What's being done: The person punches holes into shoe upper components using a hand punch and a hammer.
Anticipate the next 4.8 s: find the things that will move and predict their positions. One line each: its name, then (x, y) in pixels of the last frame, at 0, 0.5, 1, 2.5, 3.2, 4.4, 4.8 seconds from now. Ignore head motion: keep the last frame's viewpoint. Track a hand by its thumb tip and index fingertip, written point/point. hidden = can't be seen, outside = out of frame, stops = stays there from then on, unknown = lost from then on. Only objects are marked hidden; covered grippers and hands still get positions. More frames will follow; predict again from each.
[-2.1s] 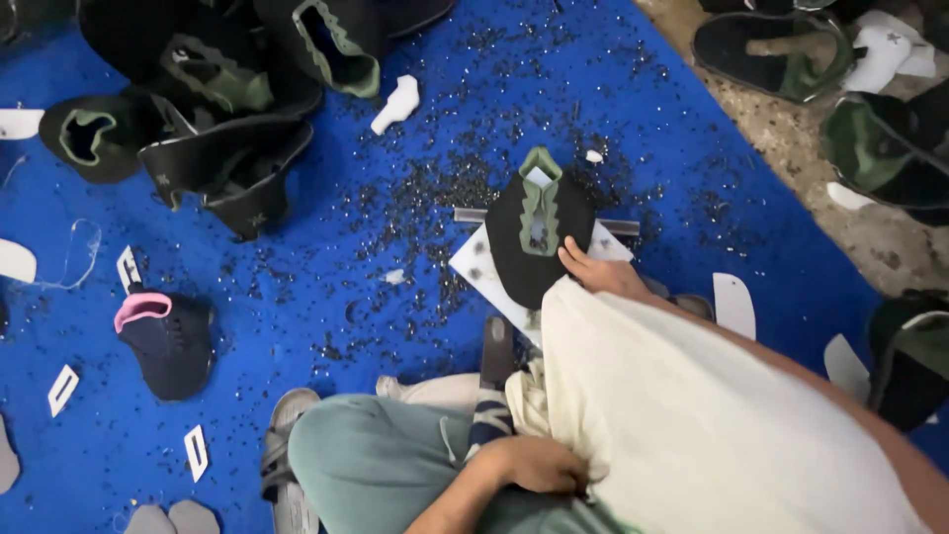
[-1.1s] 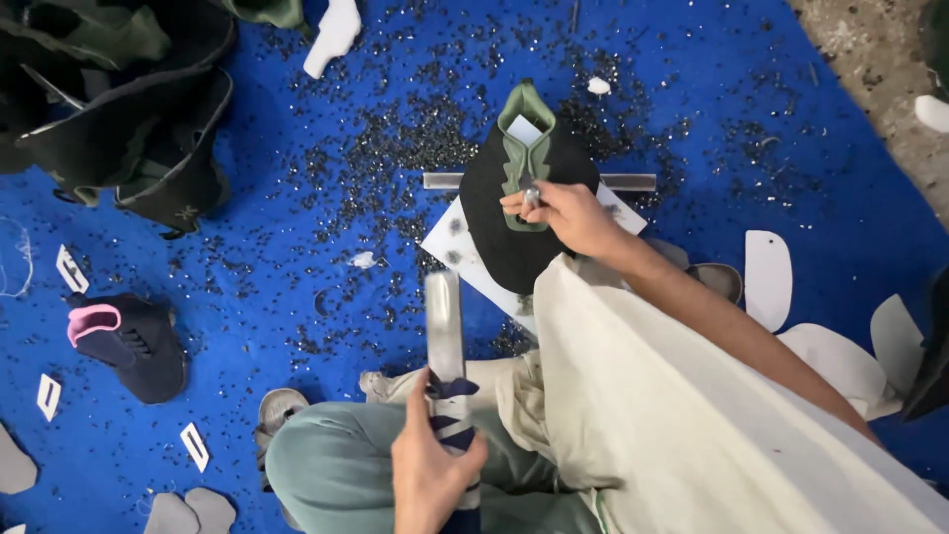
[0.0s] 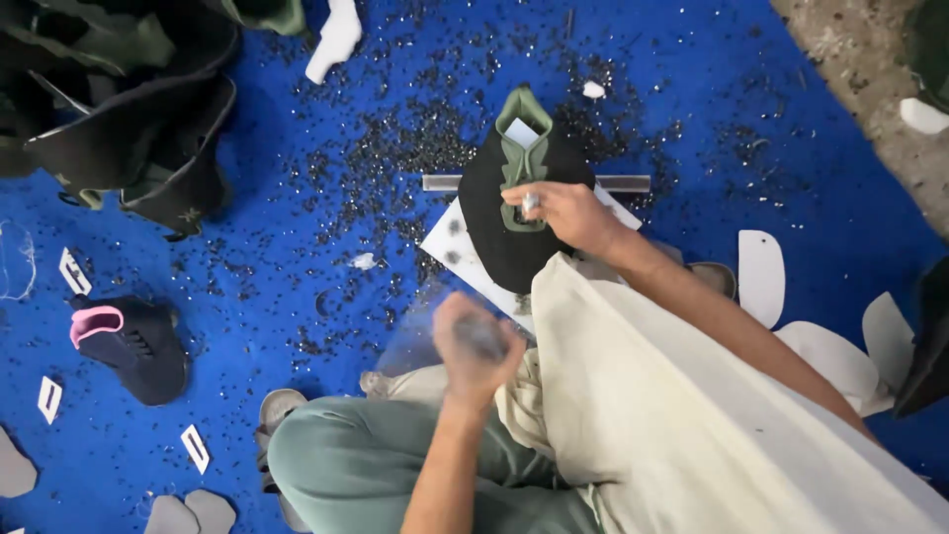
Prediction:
flat metal hammer bar with wrapped handle: (472, 338) (420, 427) (408, 446) (413, 464) (476, 266) (458, 246) (495, 215)
small metal hand punch: (531, 202) (537, 157) (543, 122) (504, 181) hidden (536, 92) (573, 124)
left hand: (502, 334)/(477, 314) (506, 328)/(462, 303) (503, 332)/(456, 321) (490, 380)/(447, 375) (494, 322)/(467, 310) (497, 314)/(464, 306) (503, 292)/(470, 265)
right hand: (532, 202)/(513, 193) (530, 173)/(521, 169) (530, 136)/(526, 137) (501, 193)/(487, 189) (503, 182)/(497, 190) (521, 104)/(510, 112) (518, 152)/(504, 138)

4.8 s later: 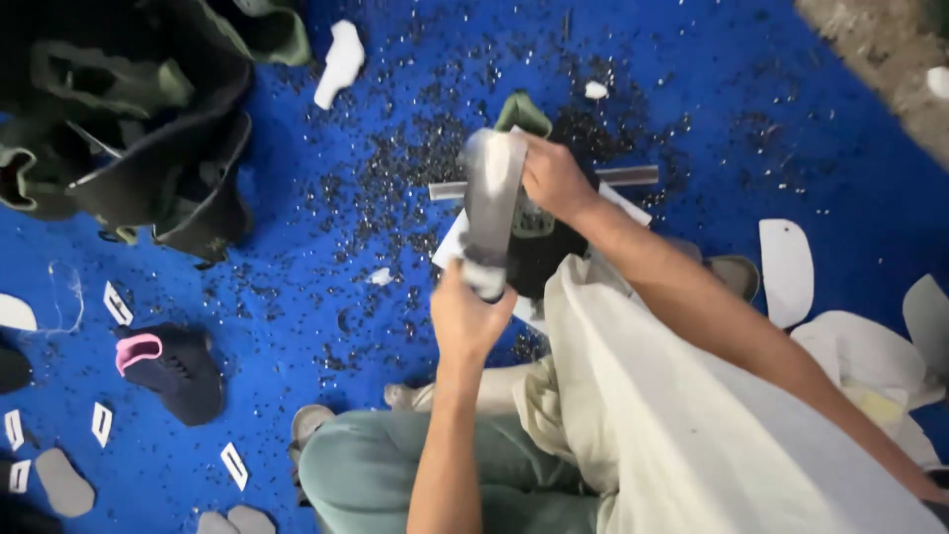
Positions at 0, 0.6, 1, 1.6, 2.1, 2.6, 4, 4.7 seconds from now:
flat metal hammer bar with wrapped handle: (489, 220) (492, 368) (492, 368) (492, 368) (492, 368) (492, 368) (516, 265) (508, 263)
small metal hand punch: (564, 126) (617, 163) (611, 142) (599, 102) (585, 54) hidden hidden (537, 182)
black shoe upper with green trim: hidden outside outside (540, 235) (504, 60) (519, 191) (522, 181) (522, 181)
left hand: (504, 293)/(471, 270) (465, 283)/(428, 253) outside (506, 255)/(457, 199) (458, 69)/(453, 46) (503, 280)/(521, 240) (525, 334)/(492, 315) (524, 325)/(494, 309)
right hand: (511, 157)/(496, 145) (615, 157)/(595, 150) outside (562, 243)/(549, 214) (543, 100)/(529, 10) (584, 256)/(550, 213) (541, 217)/(512, 205) (537, 190)/(517, 182)

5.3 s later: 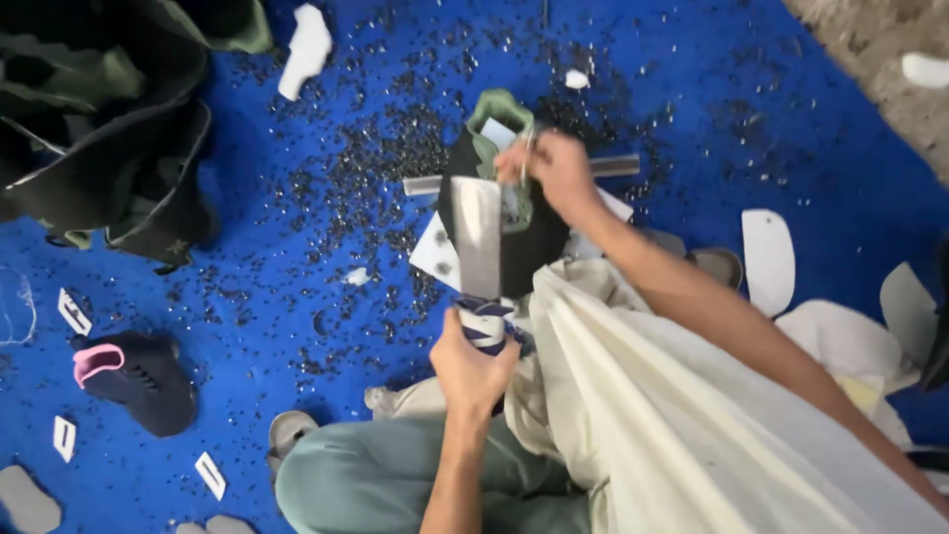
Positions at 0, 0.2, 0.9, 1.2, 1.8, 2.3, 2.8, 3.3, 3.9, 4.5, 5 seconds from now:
flat metal hammer bar with wrapped handle: (479, 267) (347, 458) (409, 427) (453, 270) (448, 352) (446, 360) (422, 409) (406, 439) (415, 355) (477, 378) (477, 378)
small metal hand punch: (526, 156) (515, 129) (512, 131) (568, 75) (482, 220) (484, 202) (481, 171) (484, 141) (474, 152) (687, 166) outside
left hand: (507, 325)/(475, 306) (486, 362)/(453, 360) (493, 311)/(446, 298) (490, 333)/(459, 321) (474, 351)/(451, 347) (478, 347)/(444, 339) (474, 338)/(442, 328) (469, 325)/(426, 326) (474, 314)/(432, 293) (435, 295)/(399, 266) outside
right hand: (515, 155)/(504, 155) (509, 121)/(505, 129) (505, 137)/(496, 133) (555, 82)/(540, 94) (478, 217)/(467, 212) (479, 198)/(469, 200) (472, 175)/(465, 173) (476, 150)/(469, 150) (466, 154)/(460, 144) (686, 170)/(666, 153) outside

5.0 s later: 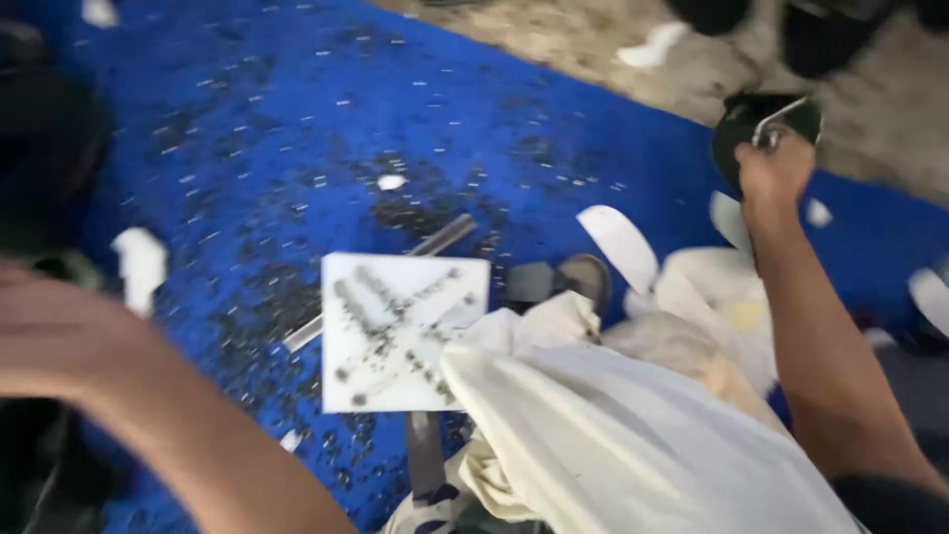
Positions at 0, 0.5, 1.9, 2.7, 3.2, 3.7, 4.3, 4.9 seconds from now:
flat metal hammer bar with wrapped handle: (429, 475) (429, 475) (416, 471) (385, 395) outside outside outside outside
small metal hand punch: (771, 138) (426, 281) (360, 301) (358, 299) (357, 299) (349, 282) (335, 265) (333, 247)
black shoe upper with green trim: (764, 141) (333, 362) (339, 337) stops
left hand: (32, 265)/(75, 251) (292, 389)/(287, 385) (455, 530)/(394, 487) (429, 451)/(398, 458) outside outside outside outside
right hand: (733, 149)/(768, 131) (399, 316)/(384, 270) (360, 316)/(363, 317) (375, 329)/(362, 332) (359, 315)/(352, 320) (345, 286)/(343, 291) (329, 267)/(329, 275) (322, 245)/(322, 256)

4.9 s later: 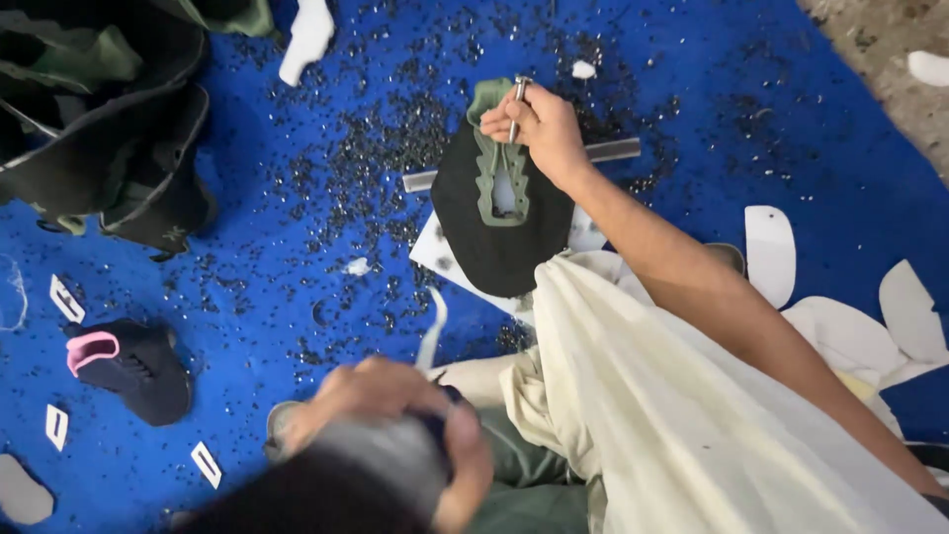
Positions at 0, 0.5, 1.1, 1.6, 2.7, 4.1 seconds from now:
flat metal hammer bar with wrapped handle: (341, 490) (453, 273) (447, 367) (386, 494) (397, 460) (474, 320)
small metal hand punch: (517, 108) (542, 90) (478, 204) (484, 154) (485, 127) (539, 217)
black shoe upper with green trim: (503, 193) (503, 193) (503, 193) (503, 193) (503, 193) (510, 93)
left hand: (483, 392)/(444, 390) (492, 335)/(458, 327) (472, 364)/(450, 348) (462, 450)/(394, 439) (465, 374)/(407, 379) (463, 72)/(433, 52)
right hand: (510, 100)/(502, 111) (532, 83)/(520, 94) (480, 205)/(462, 197) (476, 159)/(467, 163) (480, 140)/(471, 140) (536, 211)/(522, 230)

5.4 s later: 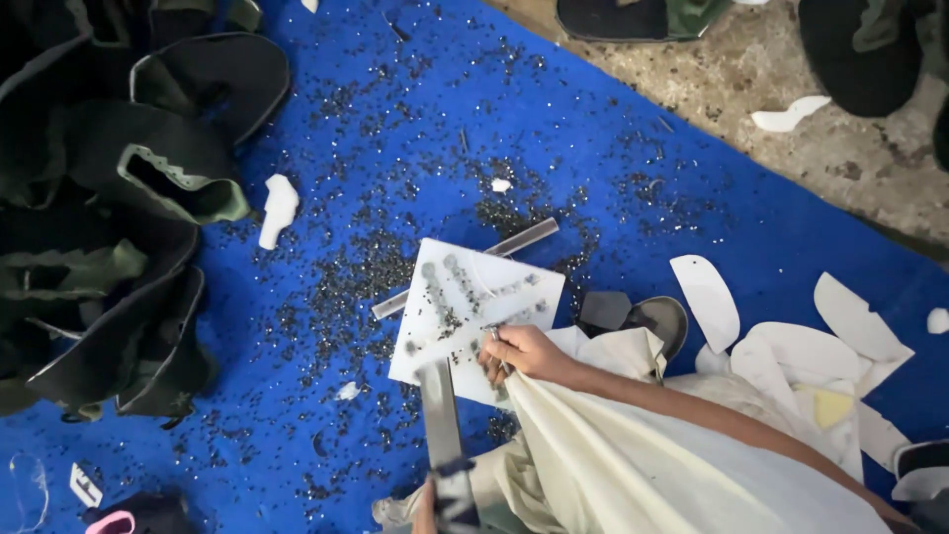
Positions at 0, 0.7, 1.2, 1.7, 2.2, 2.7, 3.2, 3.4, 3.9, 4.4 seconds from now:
flat metal hammer bar with wrapped handle: (445, 445) (453, 411) (468, 390) (480, 368) (480, 368) hidden hidden hidden hidden hidden
small metal hand punch: (495, 341) (506, 354) (537, 324) (532, 293) (492, 102) outside outside outside outside (574, 196)
black shoe upper with green trim: hidden hidden hidden hidden hidden outside outside outside outside (461, 35)
black shoe upper with green trim: hidden hidden hidden hidden hidden outside outside outside outside (567, 124)
black shoe upper with green trim: hidden hidden outside outside outside outside outside outside outside (635, 86)
left hand: (484, 516)/(425, 473) (492, 484)/(431, 430) (490, 461)/(439, 411) (448, 358)/(413, 315) (381, 172)/(331, 156) (390, 181)/(341, 164) (394, 179)/(345, 162) (392, 179)/(343, 160) (391, 184)/(341, 166) (385, 184)/(338, 164)
right hand: (490, 348)/(486, 364) (500, 353)/(496, 368) (531, 334)/(531, 344) (527, 299)/(516, 311) (474, 114)/(463, 122) outside outside outside outside (553, 199)/(568, 152)

